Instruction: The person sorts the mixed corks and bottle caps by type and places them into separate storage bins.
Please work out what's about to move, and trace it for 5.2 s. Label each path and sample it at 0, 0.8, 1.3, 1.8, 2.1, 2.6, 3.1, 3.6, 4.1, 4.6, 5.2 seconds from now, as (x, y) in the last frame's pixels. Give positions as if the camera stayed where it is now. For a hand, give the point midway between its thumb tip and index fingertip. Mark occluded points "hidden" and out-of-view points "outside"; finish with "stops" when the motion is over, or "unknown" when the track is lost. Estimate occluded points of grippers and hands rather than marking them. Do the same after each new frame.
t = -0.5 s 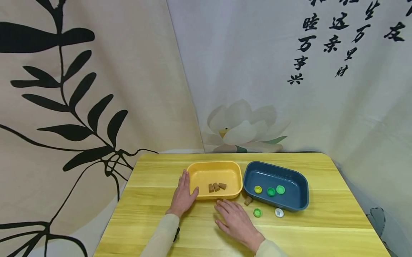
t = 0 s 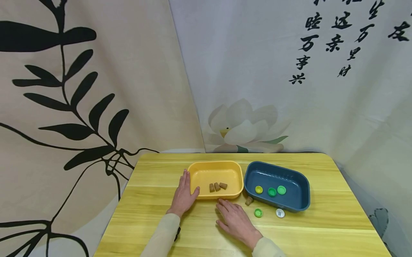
brown cork: hidden hidden (220, 212) (220, 215) (220, 215) (222, 211) (228, 200) (230, 187) (229, 179) (230, 180) (229, 186)
right hand: (213, 212) (212, 215) (213, 212) (217, 214) (217, 216) (218, 210) (224, 200) (226, 187) (225, 179) (226, 180) (227, 176)

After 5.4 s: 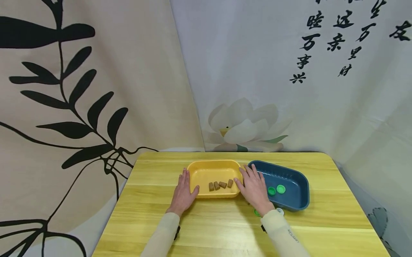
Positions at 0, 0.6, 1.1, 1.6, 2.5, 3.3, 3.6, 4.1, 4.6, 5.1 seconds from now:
green bottle cap: (257, 213) (257, 213) (257, 213) (257, 213) (257, 213) (258, 214) (256, 218) (252, 225) (248, 232) (251, 230)
left hand: (189, 178) (189, 178) (191, 176) (212, 182) (260, 227) (261, 227) (256, 232) (252, 236) (247, 232) (249, 230)
right hand: (233, 174) (269, 181) (300, 184) (296, 185) unknown

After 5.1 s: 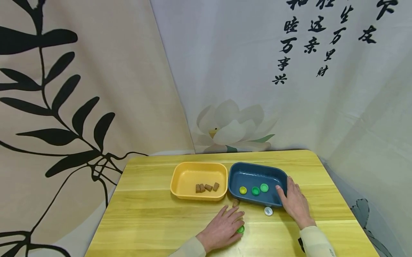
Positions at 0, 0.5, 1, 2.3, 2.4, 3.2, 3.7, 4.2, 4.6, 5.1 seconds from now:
green bottle cap: (241, 228) (243, 208) (242, 187) (237, 177) stops
left hand: (239, 229) (241, 208) (240, 187) (253, 196) (256, 202) (268, 226) (274, 227) (269, 229) (256, 231) (248, 229)

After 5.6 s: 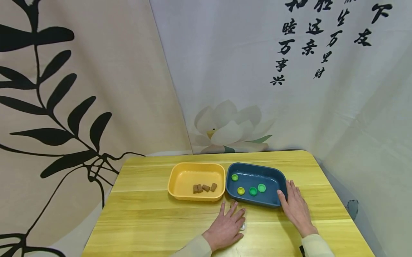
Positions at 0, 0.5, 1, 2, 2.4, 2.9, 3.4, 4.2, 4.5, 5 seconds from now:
white bottle cap: (243, 226) (242, 229) (245, 217) (250, 179) (248, 183) (245, 187) stops
left hand: (240, 226) (240, 228) (242, 216) (247, 179) (245, 176) (233, 183) (214, 192) (188, 193) (177, 188) (167, 182)

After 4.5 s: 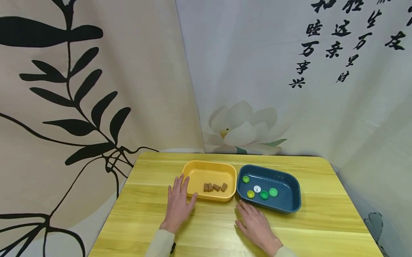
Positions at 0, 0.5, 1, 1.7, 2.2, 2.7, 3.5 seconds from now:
brown cork: hidden (240, 207) (236, 214) (239, 216) (237, 214) (230, 196) (219, 174)
left hand: (189, 185) (179, 179) (181, 179) (184, 179) unknown
right hand: (233, 212) (231, 216) (230, 215) (235, 218) (232, 214) (224, 195) (213, 175)

